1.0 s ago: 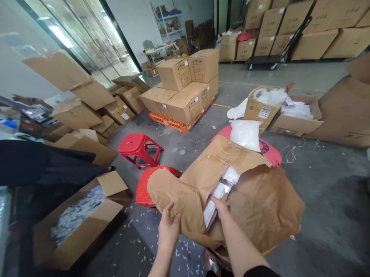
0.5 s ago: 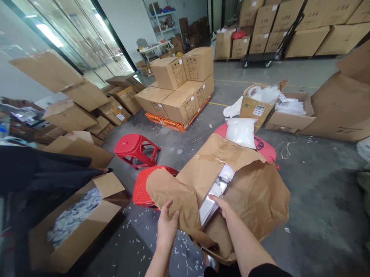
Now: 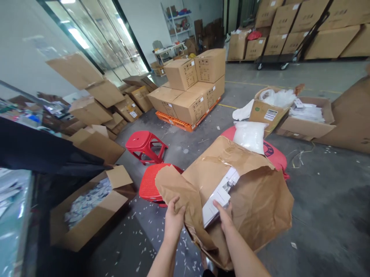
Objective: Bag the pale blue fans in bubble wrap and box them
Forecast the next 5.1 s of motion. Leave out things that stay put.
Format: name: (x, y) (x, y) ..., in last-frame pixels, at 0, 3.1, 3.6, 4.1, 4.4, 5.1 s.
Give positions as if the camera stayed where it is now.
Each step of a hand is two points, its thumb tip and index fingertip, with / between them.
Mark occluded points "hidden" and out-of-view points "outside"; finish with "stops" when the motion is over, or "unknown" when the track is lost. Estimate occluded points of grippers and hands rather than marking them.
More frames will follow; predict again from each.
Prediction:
stack of flat white cartons: (220, 198) hidden outside outside hidden outside

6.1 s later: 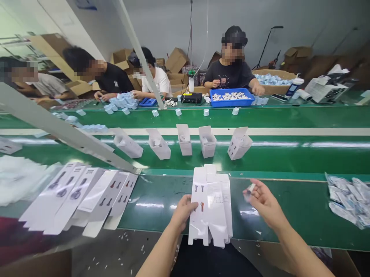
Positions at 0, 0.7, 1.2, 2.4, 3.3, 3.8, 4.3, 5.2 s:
white pen: (250, 191) (229, 201) hidden (240, 196) (232, 198) (223, 219) (227, 212) (234, 202)
flat white printed carton: (210, 205) (211, 203) (208, 202) (167, 196) (162, 199) (162, 199) (162, 199) hidden
flat white printed carton: hidden hidden hidden (210, 202) (210, 202) (211, 200) (179, 197) (164, 198)
left hand: (199, 204)/(195, 201) (203, 206)/(202, 196) (199, 202)/(198, 195) (159, 193)/(160, 190) (202, 198)/(199, 202) (201, 198)/(197, 201) (172, 192)/(169, 197) (200, 198)/(199, 201)
right hand: (249, 195)/(251, 182) (217, 196)/(219, 199) unknown

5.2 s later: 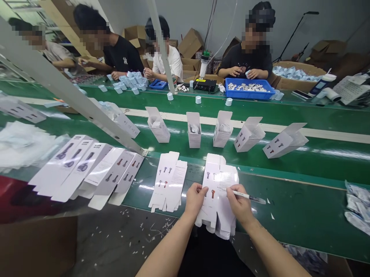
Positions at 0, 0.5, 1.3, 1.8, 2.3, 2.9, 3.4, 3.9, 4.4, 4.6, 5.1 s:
white pen: (245, 195) (229, 211) (236, 188) (243, 200) (232, 209) (237, 189) (244, 198) (229, 211) (239, 188) (238, 188) (231, 215)
flat white printed carton: (219, 193) (220, 191) (175, 182) (175, 182) (175, 182) hidden hidden hidden hidden hidden hidden
flat white printed carton: hidden hidden (218, 193) (218, 193) (220, 191) (174, 181) (174, 182) (174, 182) hidden hidden hidden
flat white printed carton: hidden hidden hidden hidden hidden (219, 194) (219, 194) (221, 192) (176, 181) stops
left hand: (206, 187)/(204, 190) (208, 188)/(204, 190) (192, 184)/(190, 183) (206, 188)/(204, 192) (207, 188)/(204, 192) (172, 179)/(169, 179) (207, 190)/(205, 192) (209, 190)/(205, 191) (165, 179)/(163, 180) (188, 183)/(188, 184) (207, 190)/(205, 193)
right hand: (227, 189)/(228, 193) (215, 207)/(217, 211) (224, 183)/(224, 186) (226, 194)/(226, 198) (216, 205)/(217, 210) (225, 184)/(226, 186) (227, 193)/(227, 196) (216, 208)/(218, 211) (226, 184)/(227, 187) (225, 184)/(227, 187) (218, 209)/(219, 213)

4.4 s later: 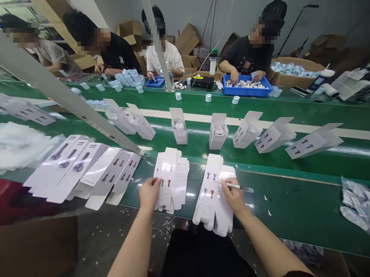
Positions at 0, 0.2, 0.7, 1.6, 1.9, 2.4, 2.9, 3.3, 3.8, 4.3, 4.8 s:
white pen: (236, 186) (235, 186) (228, 213) (235, 189) (241, 195) (227, 211) (238, 188) (234, 188) (229, 212) (240, 191) (235, 190)
flat white printed carton: (216, 192) (216, 192) (218, 190) (173, 181) (174, 181) (174, 181) hidden hidden hidden hidden hidden
flat white printed carton: hidden hidden hidden (216, 193) (216, 193) (219, 191) (173, 179) (173, 181) (173, 181) hidden hidden
flat white printed carton: hidden hidden hidden hidden hidden hidden (216, 193) (216, 193) (218, 191) (187, 182) (173, 182)
left hand: (163, 179)/(161, 180) (185, 182)/(185, 183) (205, 189)/(203, 191) (174, 180)/(171, 179) (208, 190)/(205, 191) (208, 190)/(204, 191) (163, 178)/(160, 180) (205, 188)/(204, 191) (205, 188)/(204, 191) (179, 180)/(176, 183) (203, 189)/(202, 191)
right hand: (224, 182)/(225, 185) (223, 182)/(224, 186) (215, 208)/(216, 211) (223, 184)/(224, 187) (225, 189)/(226, 192) (214, 207)/(215, 211) (225, 183)/(227, 186) (222, 185)/(224, 188) (215, 209)/(216, 212) (227, 187)/(227, 190) (224, 186)/(225, 188)

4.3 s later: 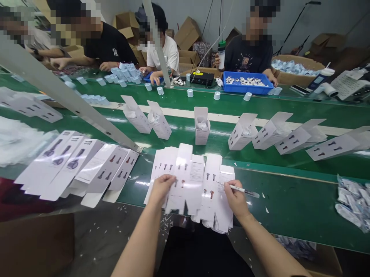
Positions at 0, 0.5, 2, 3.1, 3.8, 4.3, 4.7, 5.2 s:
white pen: (240, 189) (234, 187) (233, 189) (230, 210) (234, 190) (233, 208) (230, 211) (236, 191)
flat white printed carton: (187, 180) (172, 180) hidden hidden hidden hidden hidden hidden
flat white printed carton: (217, 192) (217, 192) (171, 181) (172, 180) hidden hidden hidden hidden
flat white printed carton: hidden hidden (214, 192) (217, 190) (174, 180) (174, 180) (174, 180) hidden
flat white printed carton: hidden hidden hidden hidden (216, 192) (216, 192) (218, 190) (175, 180)
left hand: (178, 178)/(175, 180) (202, 186)/(201, 189) (162, 177)/(160, 179) (206, 188)/(202, 190) (203, 188)/(201, 189) (206, 191)/(203, 191) (207, 191)/(203, 191) (168, 178)/(165, 179)
right hand: (226, 185)/(227, 187) (223, 183)/(224, 186) (221, 183)/(223, 186) (216, 206)/(218, 209) (222, 186)/(223, 187) (219, 204)/(220, 207) (217, 206)/(219, 210) (223, 186)/(225, 188)

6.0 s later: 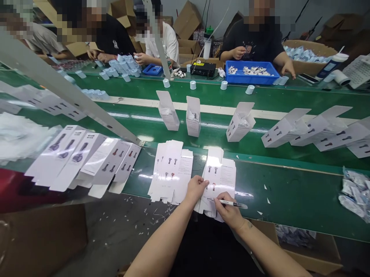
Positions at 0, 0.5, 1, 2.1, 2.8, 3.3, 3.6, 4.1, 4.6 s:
white pen: (230, 203) (244, 186) (233, 180) (250, 192) (236, 186) (226, 202) (230, 199) (233, 183) (235, 200)
flat white printed carton: (218, 182) (192, 175) (176, 172) (176, 172) hidden hidden hidden hidden hidden
flat white printed carton: hidden (217, 185) (217, 185) (210, 181) (172, 171) (172, 171) (172, 171) hidden hidden
flat white printed carton: hidden hidden hidden hidden (217, 185) (217, 184) (217, 183) (172, 172) (173, 171)
left hand: (208, 182)/(204, 183) (183, 172)/(179, 175) (205, 182)/(203, 182) (199, 179)/(194, 181) (206, 186)/(203, 185) (206, 185)/(203, 187) (205, 184)/(202, 186) (163, 170)/(160, 170) (208, 188)/(205, 187)
right hand: (216, 200)/(217, 203) (228, 181)/(229, 183) (223, 176)/(224, 179) (232, 185)/(232, 188) (223, 181)/(224, 184) (213, 198)/(214, 201) (217, 196)/(218, 200) (223, 178)/(224, 181) (222, 193)/(223, 197)

